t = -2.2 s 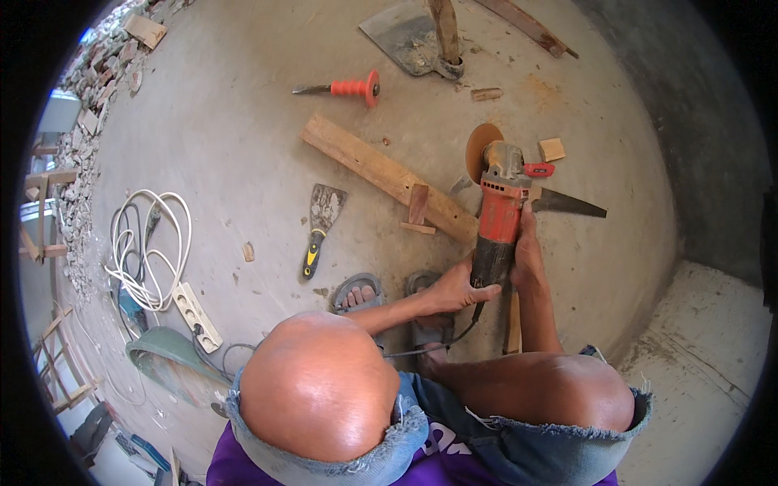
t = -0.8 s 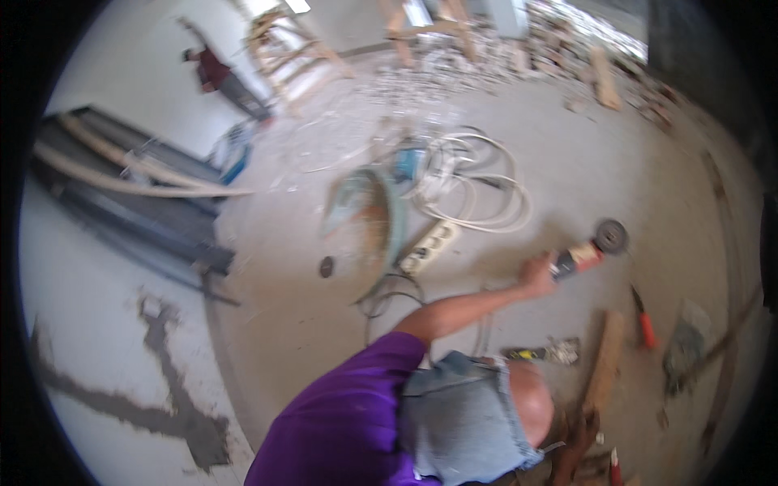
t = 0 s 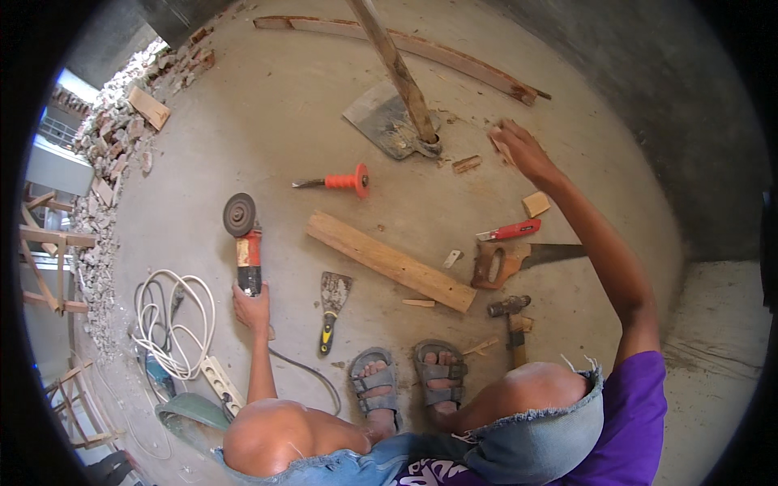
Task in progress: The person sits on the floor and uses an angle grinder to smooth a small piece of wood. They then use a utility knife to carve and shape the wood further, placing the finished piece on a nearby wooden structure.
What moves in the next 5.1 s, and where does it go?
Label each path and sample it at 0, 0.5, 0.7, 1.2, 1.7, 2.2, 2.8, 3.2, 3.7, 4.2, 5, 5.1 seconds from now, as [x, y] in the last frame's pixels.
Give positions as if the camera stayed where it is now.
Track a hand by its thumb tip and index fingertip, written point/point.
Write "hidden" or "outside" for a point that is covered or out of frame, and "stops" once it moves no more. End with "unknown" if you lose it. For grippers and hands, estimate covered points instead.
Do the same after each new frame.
small wooden wedge: [501, 143] [441, 129] [434, 129] [439, 126] [434, 127] [433, 128] [433, 128] [432, 127] [434, 127] [400, 194] [324, 272] [322, 273]
right hand: [495, 127]/[493, 141] [440, 121]/[450, 114] [433, 124]/[441, 115] [442, 119]/[437, 111] [433, 121]/[437, 103] [432, 122]/[435, 101] [431, 124]/[435, 100] [450, 129]/[449, 102] [432, 140]/[439, 124] [423, 210]/[416, 196] [520, 233]/[514, 221] [520, 232]/[514, 219]

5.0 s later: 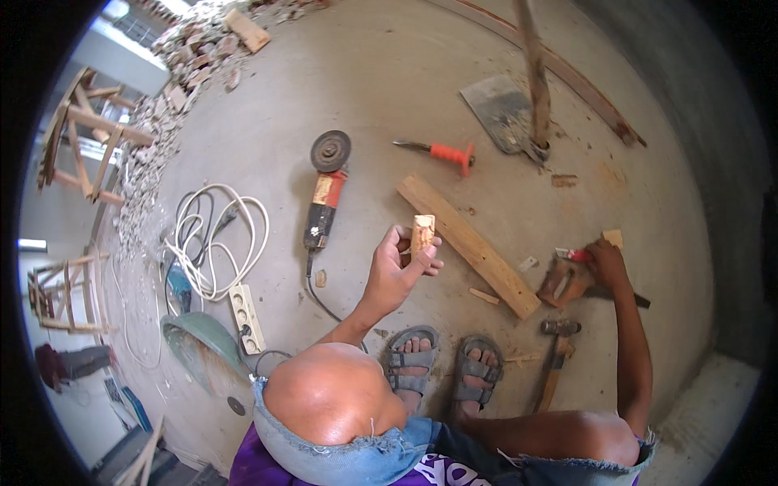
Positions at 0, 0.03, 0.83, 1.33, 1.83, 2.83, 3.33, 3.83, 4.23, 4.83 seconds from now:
small wooden wedge: [423, 236] [421, 236] [472, 266] [482, 282] [470, 269] [468, 278] [482, 253] [432, 285] [445, 290] [442, 272]
red utility knife: [580, 255] [580, 254] [526, 238] [534, 253] [514, 267] [561, 229] hidden hidden hidden hidden
left hand: [434, 247]/[423, 238] [433, 250]/[421, 241] [461, 253]/[477, 271] [474, 266]/[480, 276] [464, 251]/[480, 272] [466, 255]/[481, 278] [480, 236]/[483, 235] [444, 259]/[441, 282] [463, 262]/[456, 278] [454, 259]/[449, 257]
right hand: [591, 264]/[589, 251] [591, 263]/[590, 249] [502, 243]/[489, 241] [503, 275]/[496, 265] [502, 272]/[516, 269] [558, 233]/[563, 222] [536, 219]/[527, 223] [495, 229]/[491, 227] [506, 229]/[503, 236] [504, 223]/[501, 225]

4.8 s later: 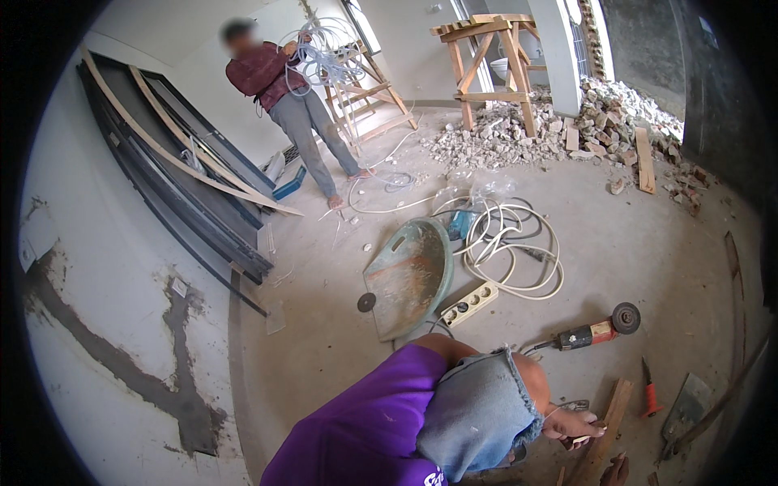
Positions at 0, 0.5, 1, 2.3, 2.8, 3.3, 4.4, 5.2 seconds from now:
small wooden wedge: [587, 435] [602, 427] [620, 453] [612, 449] stops
red utility knife: hidden hidden outside [600, 465] [618, 479] [609, 470] stops
left hand: [598, 438]/[594, 435] [614, 417]/[612, 428] [631, 445]/[628, 460] [620, 440]/[624, 447] stops
right hand: [621, 456]/[613, 457] [626, 464]/[623, 463] outside [602, 464]/[608, 467] [616, 480]/outside [601, 464]/[607, 478] [605, 462]/[610, 478] [607, 468]/[610, 484]

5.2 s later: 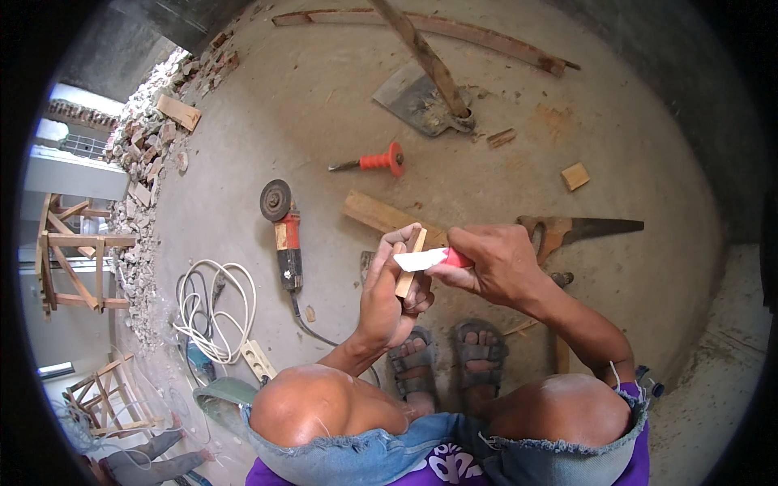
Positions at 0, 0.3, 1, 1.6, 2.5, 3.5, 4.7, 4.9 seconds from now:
small wooden wedge: [411, 262] [409, 260] [409, 260] [414, 260] [415, 256] [427, 251] [422, 250] [419, 251]
red utility knife: [451, 258] [443, 265] [470, 236] [450, 258] [462, 254] [459, 262] [450, 253] [446, 252]
left hand: [397, 245]/[414, 228] [393, 242]/[411, 226] [395, 243]/[414, 227] [398, 244]/[414, 227] [400, 242]/[416, 228] [425, 266]/[416, 220] [415, 254]/[416, 224] [415, 252]/[415, 223]
right hand: [435, 272]/[468, 254] [427, 284]/[461, 262] [457, 246]/[485, 238] [431, 275]/[464, 257] [446, 262]/[449, 199] [437, 279]/[433, 217] [432, 268]/[428, 227] [431, 268]/[427, 228]

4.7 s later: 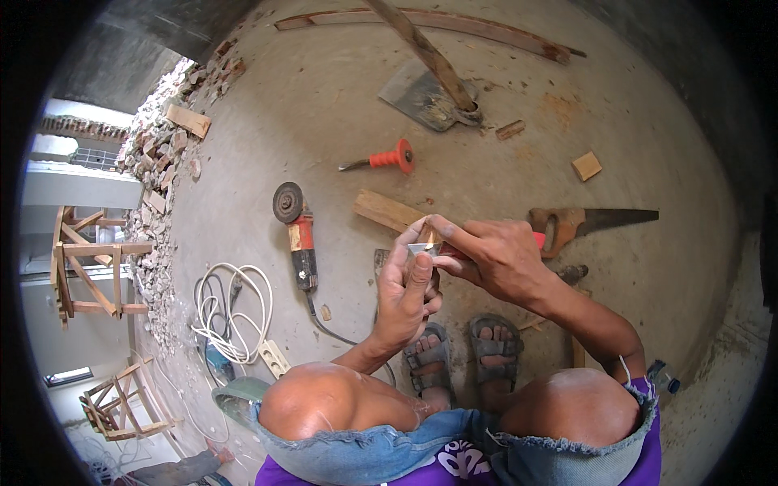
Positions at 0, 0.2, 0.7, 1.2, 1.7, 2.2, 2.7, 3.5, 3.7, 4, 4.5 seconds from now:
small wooden wedge: [428, 247] [425, 248] [427, 260] [428, 270] [418, 277] [420, 273] [425, 276] [409, 277] [417, 276] [418, 278] [424, 282]
red utility knife: [456, 249] [452, 248] [458, 257] [494, 174] [488, 225] [454, 264] [460, 257] [460, 252] [460, 251] [457, 256] [483, 243]
left hand: [419, 251]/[423, 221] [419, 249]/[422, 220] [434, 269]/[434, 237] [441, 278]/[440, 243] [408, 255]/[440, 247] [408, 250]/[424, 244] [414, 252]/[427, 245] [402, 251]/[421, 243] [407, 252]/[426, 245] [408, 255]/[425, 247] [415, 255]/[430, 249]
right hand: [439, 264]/[433, 224] [437, 264]/[432, 224] [450, 273]/[450, 234] [513, 176]/[515, 173] [477, 230]/[498, 231] [436, 278]/[467, 259] [441, 272]/[471, 254] [515, 175]/[527, 182] [448, 259]/[475, 247] [440, 273]/[469, 253] [469, 253]/[497, 241]

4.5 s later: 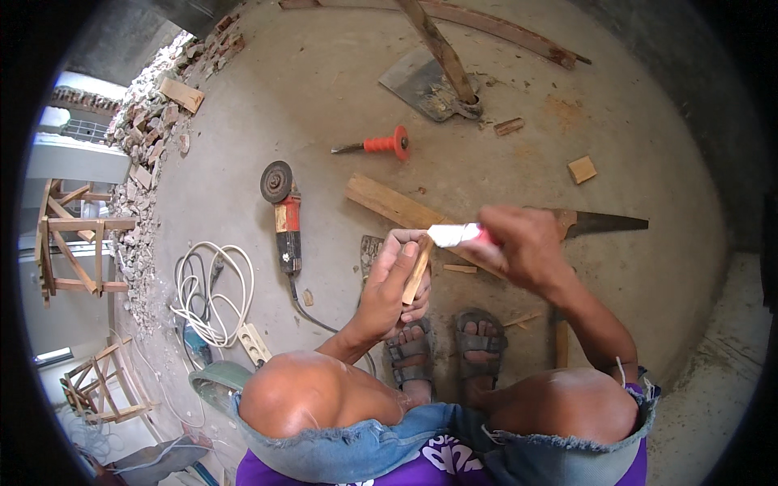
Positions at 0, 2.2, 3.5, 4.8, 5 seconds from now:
small wooden wedge: [417, 271] [430, 268] [420, 269] [423, 288] [426, 289]
red utility knife: [480, 236] [495, 231] [521, 210] [476, 279] [477, 281]
left hand: [410, 242]/[426, 237] [446, 276]/[445, 267] [434, 283]/[435, 259] [444, 300]/[449, 282] [446, 302]/[452, 285]
right hand: [465, 244]/[494, 235] [482, 237]/[491, 236] [512, 220]/[529, 218] [465, 297]/[488, 273] [467, 298]/[488, 274]

